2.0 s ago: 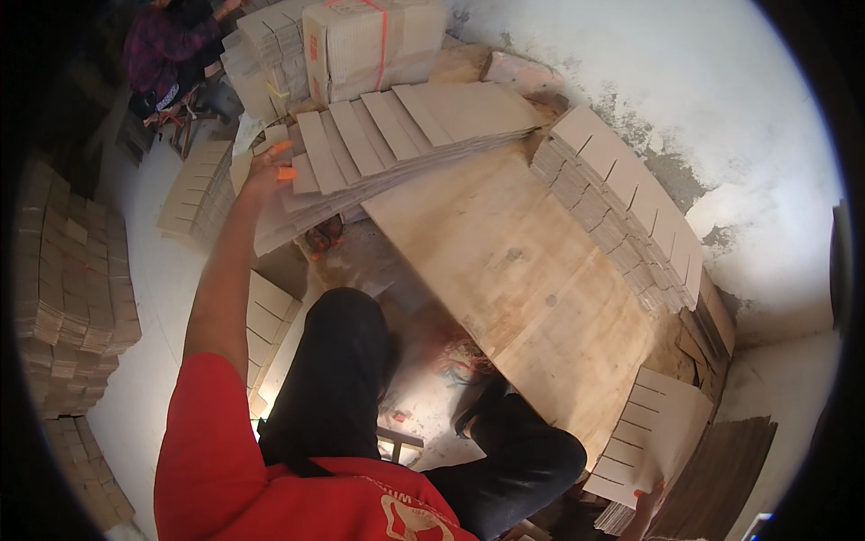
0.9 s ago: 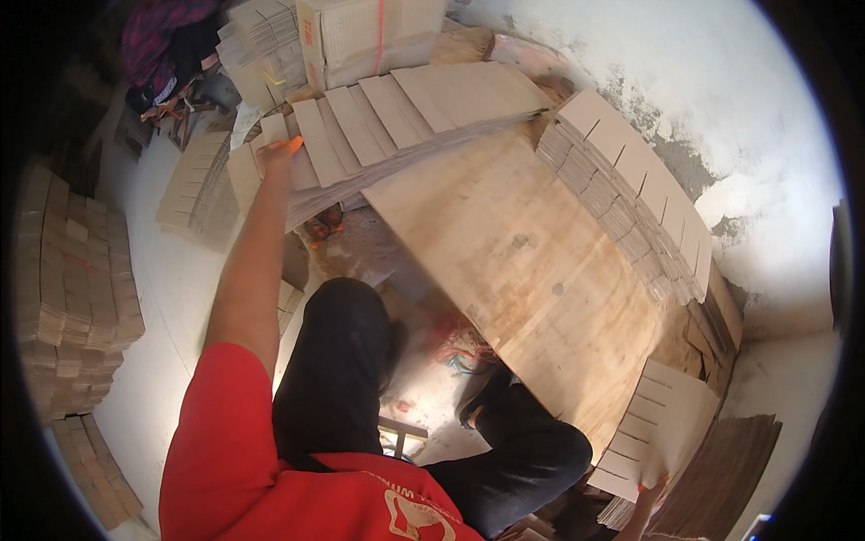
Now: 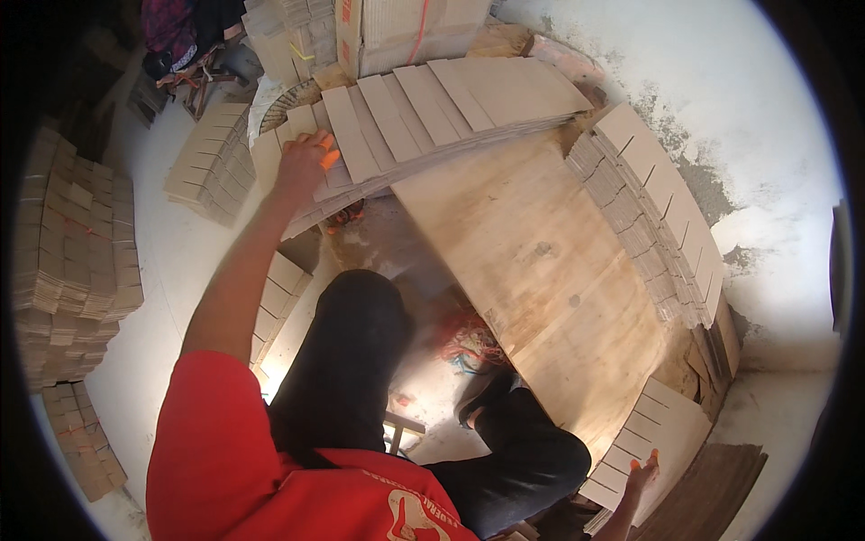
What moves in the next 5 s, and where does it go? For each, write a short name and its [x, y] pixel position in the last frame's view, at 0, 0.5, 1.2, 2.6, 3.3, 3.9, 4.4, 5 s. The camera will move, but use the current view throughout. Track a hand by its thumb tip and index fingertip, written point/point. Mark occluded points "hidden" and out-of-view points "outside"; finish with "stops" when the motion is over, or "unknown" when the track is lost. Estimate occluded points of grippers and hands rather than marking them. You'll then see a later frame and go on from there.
short slotted cardboard sheet: [651, 446] [651, 446] [651, 446] [651, 446] [651, 446] [651, 446] [649, 450] [673, 451]
left hand: [324, 154]/[329, 136] [316, 161]/[327, 136] [330, 170]/[338, 150] [358, 218]/[362, 175] [352, 211]/[356, 152] [354, 144]/[346, 108] [403, 170]/[424, 136] [446, 163]/[465, 135]
right hand: [634, 467]/[657, 448] [625, 444]/[646, 420] [612, 438]/[628, 413] [590, 443]/[606, 422] [581, 443]/[596, 425] [641, 469]/[673, 466] [637, 479]/[663, 476] [665, 483]/[667, 481]

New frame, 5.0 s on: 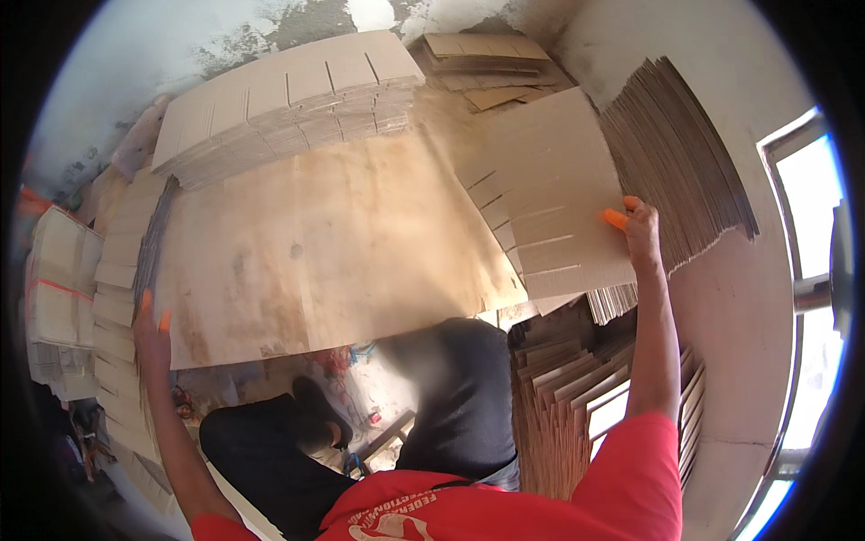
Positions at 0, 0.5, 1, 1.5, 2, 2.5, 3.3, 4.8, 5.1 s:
short slotted cardboard sheet: [557, 193] [524, 174] [612, 88] [454, 98] [463, 100] [487, 90] [486, 88] [467, 92] [473, 88]
long slotted cardboard sheet: [281, 83] [281, 83] [281, 83] [281, 83] [270, 92] [271, 111] [273, 151] [315, 205] [315, 205]
long slotted cardboard sheet: hidden hidden hidden hidden hidden hidden [282, 65] [264, 101] [269, 113]
left hand: [161, 315]/[144, 290] [263, 160]/[255, 132] [285, 127]/[277, 100] [343, 105]/[337, 69] [332, 91]/[335, 81] [337, 117]/[350, 95] [351, 177]/[354, 160] [334, 96]/[343, 81] [343, 123]/[352, 104]
right hand: [608, 209]/[608, 203] [575, 199]/[584, 216] [646, 158]/[646, 155] [508, 147]/[513, 156] [483, 150]/[485, 160] [497, 147]/[494, 158] [486, 144]/[484, 151] [460, 152]/[457, 158] [458, 150]/[456, 154]

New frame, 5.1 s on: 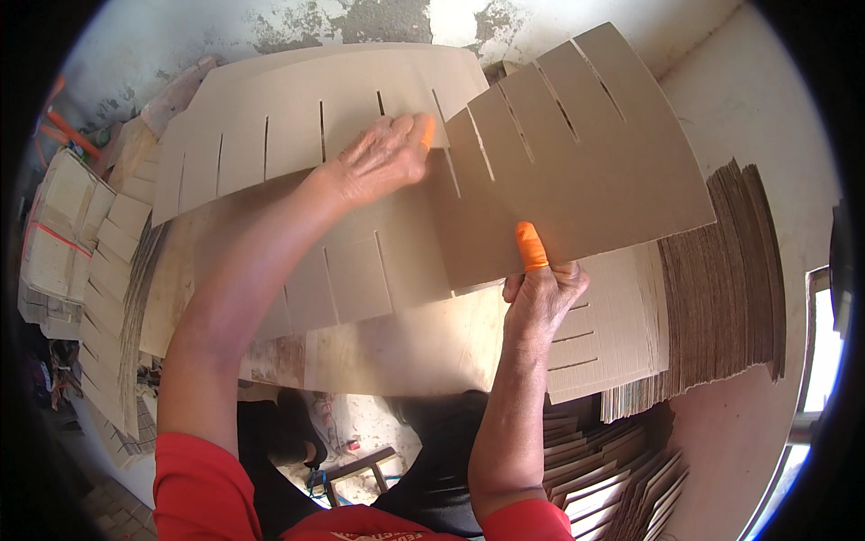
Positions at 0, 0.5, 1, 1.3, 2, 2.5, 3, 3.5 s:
short slotted cardboard sheet: [572, 169] [569, 159] [549, 151] [543, 160] [547, 159] [554, 157] [537, 168] [533, 165]
long slotted cardboard sheet: [314, 115] [311, 214] [320, 266] [342, 265] [342, 265] [342, 265] hidden hidden
long slotted cardboard sheet: hidden [321, 84] [321, 84] [321, 84] [320, 93] [307, 157] [331, 258] [331, 258]
long slotted cardboard sheet: hidden hidden hidden hidden hidden [334, 66] [334, 66] [324, 90]
left hand: [397, 148]/[413, 128] [400, 242]/[409, 223] [421, 304]/[430, 285] [442, 156]/[426, 103] [397, 118]/[408, 104] [402, 178]/[407, 169] [457, 299]/[446, 256] [390, 117]/[392, 114]
right hand: [525, 228]/[522, 232] [517, 232]/[511, 241] [505, 228]/[500, 241] [500, 229]/[499, 261] [504, 230]/[499, 244] [500, 228]/[495, 234] [498, 230]/[503, 256] [496, 229]/[500, 258]

